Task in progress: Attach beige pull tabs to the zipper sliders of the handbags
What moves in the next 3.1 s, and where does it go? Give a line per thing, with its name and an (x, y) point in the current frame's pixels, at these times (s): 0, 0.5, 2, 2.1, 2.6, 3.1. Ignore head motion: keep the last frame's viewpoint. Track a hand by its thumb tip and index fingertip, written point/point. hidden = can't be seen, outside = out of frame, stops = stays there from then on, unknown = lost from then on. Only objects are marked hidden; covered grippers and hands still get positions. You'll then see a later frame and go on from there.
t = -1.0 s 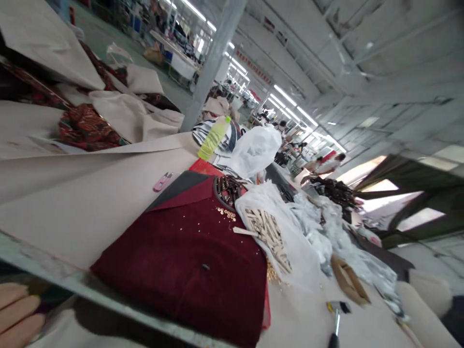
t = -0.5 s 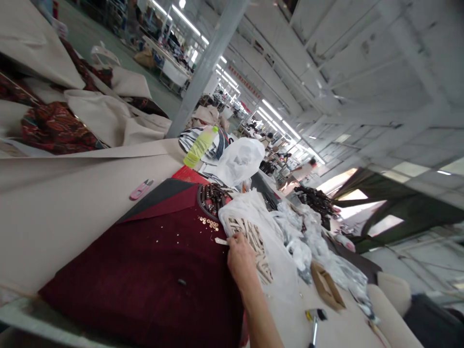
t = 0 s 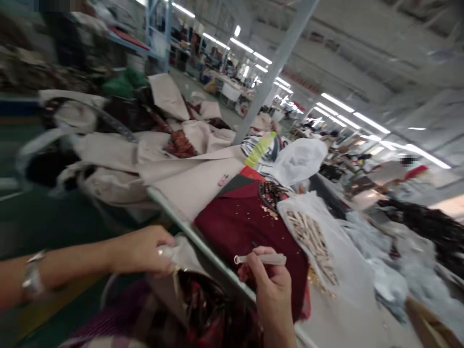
beige pull tab: (261, 259) (220, 278) (225, 302) (223, 313) (217, 331) (201, 321)
beige handbag with patterned lining: hidden (159, 318) (187, 327) (182, 326) (173, 345) (175, 341)
right hand: (250, 252)/(250, 254) (186, 281)/(190, 285) (214, 305)/(208, 313) (214, 312)/(207, 320) outside/(188, 321) (185, 341)/(188, 337)

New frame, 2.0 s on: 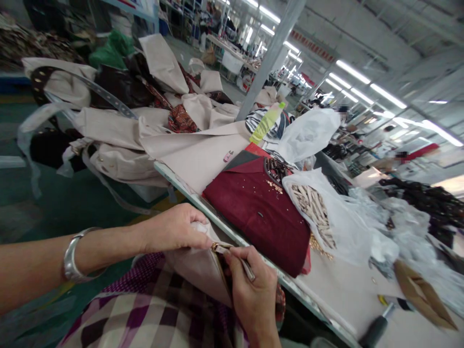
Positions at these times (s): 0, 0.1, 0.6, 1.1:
beige pull tab: (238, 259) (236, 266) (233, 278) (217, 272)
beige handbag with patterned lining: (210, 271) (205, 270) (200, 282) (202, 279)
left hand: (209, 246)/(198, 246) (208, 247)/(196, 247) (202, 259)/(183, 256) (200, 257)/(186, 256)
right hand: (232, 255)/(227, 261) (232, 260)/(227, 266) (225, 298)/(211, 266) (209, 279)/(211, 278)

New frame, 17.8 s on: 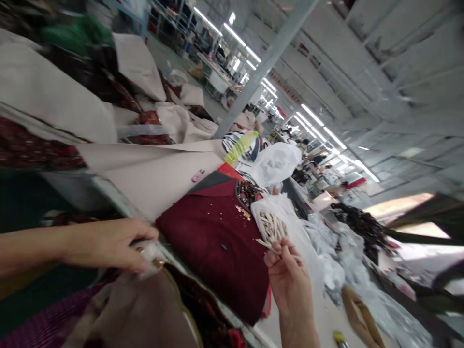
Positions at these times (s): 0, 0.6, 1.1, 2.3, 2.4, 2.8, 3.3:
beige pull tab: (274, 248) (182, 279) (183, 284) (177, 286) (177, 285) (182, 285) (216, 303)
beige handbag with patterned lining: hidden (123, 343) (126, 345) (129, 340) (129, 339) (131, 337) (158, 310)
right hand: (284, 247)/(280, 243) (177, 283)/(173, 286) (185, 281)/(175, 294) (183, 279)/(168, 303) (183, 279)/(170, 301) (190, 279)/(178, 297) (203, 308)/(212, 282)

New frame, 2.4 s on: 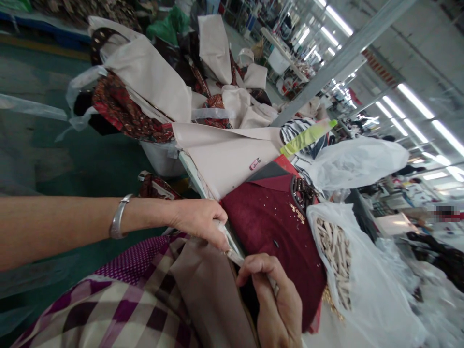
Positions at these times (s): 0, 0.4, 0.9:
beige pull tab: (252, 269) (252, 269) (271, 295)
beige handbag with patterned lining: (212, 295) (211, 293) (225, 278)
left hand: (227, 250)/(213, 238) (227, 250)/(215, 238) (234, 222)/(219, 214)
right hand: (257, 265)/(245, 281) (259, 266)/(250, 279) (258, 293)/(266, 272)

